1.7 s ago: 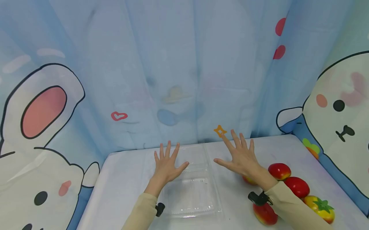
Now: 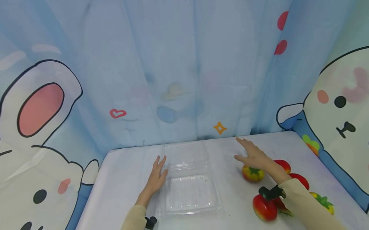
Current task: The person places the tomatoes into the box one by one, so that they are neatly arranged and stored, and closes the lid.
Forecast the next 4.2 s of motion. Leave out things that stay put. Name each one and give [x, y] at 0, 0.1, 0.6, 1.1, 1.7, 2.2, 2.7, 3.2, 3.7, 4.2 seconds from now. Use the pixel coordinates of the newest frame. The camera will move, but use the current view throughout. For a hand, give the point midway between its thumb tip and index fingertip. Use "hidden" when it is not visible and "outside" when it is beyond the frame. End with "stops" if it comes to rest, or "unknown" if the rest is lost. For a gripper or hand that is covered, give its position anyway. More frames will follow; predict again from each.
yellow-red toy tomato with green stem: [253, 173] [253, 173] [253, 173] [251, 173] [251, 171] [243, 164] [233, 159] [214, 157] [191, 166] [178, 176]
right hand: [244, 147] [246, 148] [251, 158] [255, 165] [254, 163] [248, 157] [240, 151] [224, 150] [203, 158] [189, 167]

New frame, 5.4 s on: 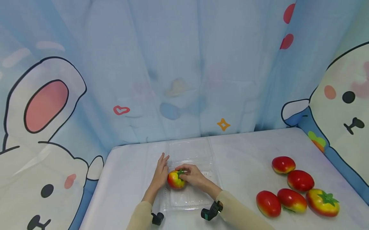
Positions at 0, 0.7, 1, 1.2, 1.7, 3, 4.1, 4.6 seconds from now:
right hand: [187, 171] [193, 169] [197, 167] [200, 164] [234, 150] [298, 149] [291, 152] [289, 152]

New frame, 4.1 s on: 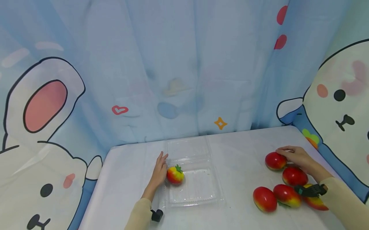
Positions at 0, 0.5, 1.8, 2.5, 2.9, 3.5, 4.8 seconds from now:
red oval toy tomato: [276, 161] [274, 160] [255, 152] [244, 152] [238, 152] [225, 152] [204, 163]
right hand: [286, 149] [284, 149] [264, 143] [252, 146] [248, 147] [234, 148] [213, 160]

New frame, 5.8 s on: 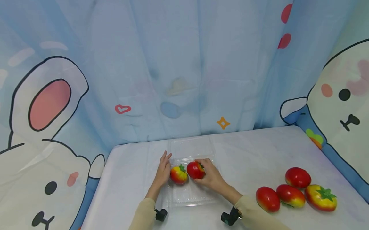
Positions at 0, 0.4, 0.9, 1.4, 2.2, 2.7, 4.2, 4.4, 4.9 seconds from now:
red oval toy tomato: [298, 178] [298, 178] [298, 178] [298, 178] [298, 178] [298, 178] [298, 178] [298, 178] [293, 169]
right hand: [205, 169] [204, 170] [204, 172] [205, 172] [205, 172] [207, 168] [298, 164] [299, 167] [298, 158]

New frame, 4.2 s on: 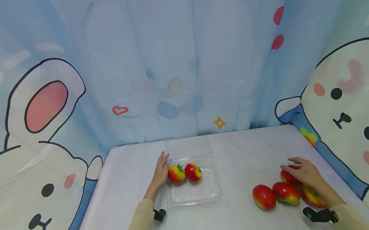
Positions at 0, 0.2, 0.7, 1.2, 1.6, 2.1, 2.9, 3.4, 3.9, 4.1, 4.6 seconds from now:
red oval toy tomato: [292, 175] [292, 175] [286, 165] [272, 158] [263, 157] [252, 158] [234, 158] [220, 159] [197, 172] [191, 177] [184, 186]
right hand: [294, 162] [294, 165] [293, 156] [281, 148] [273, 148] [265, 149] [246, 154] [229, 153] [206, 165] [200, 171] [194, 180]

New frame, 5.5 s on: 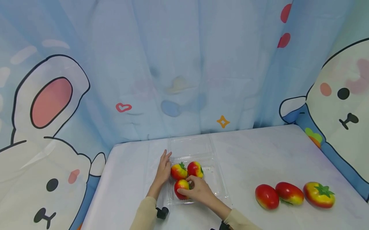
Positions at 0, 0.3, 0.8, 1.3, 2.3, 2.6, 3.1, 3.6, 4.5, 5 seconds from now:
right hand: [192, 184] [189, 185] [187, 185] [193, 179] [213, 167] [212, 168] [210, 169] [208, 170] [207, 169] [209, 167]

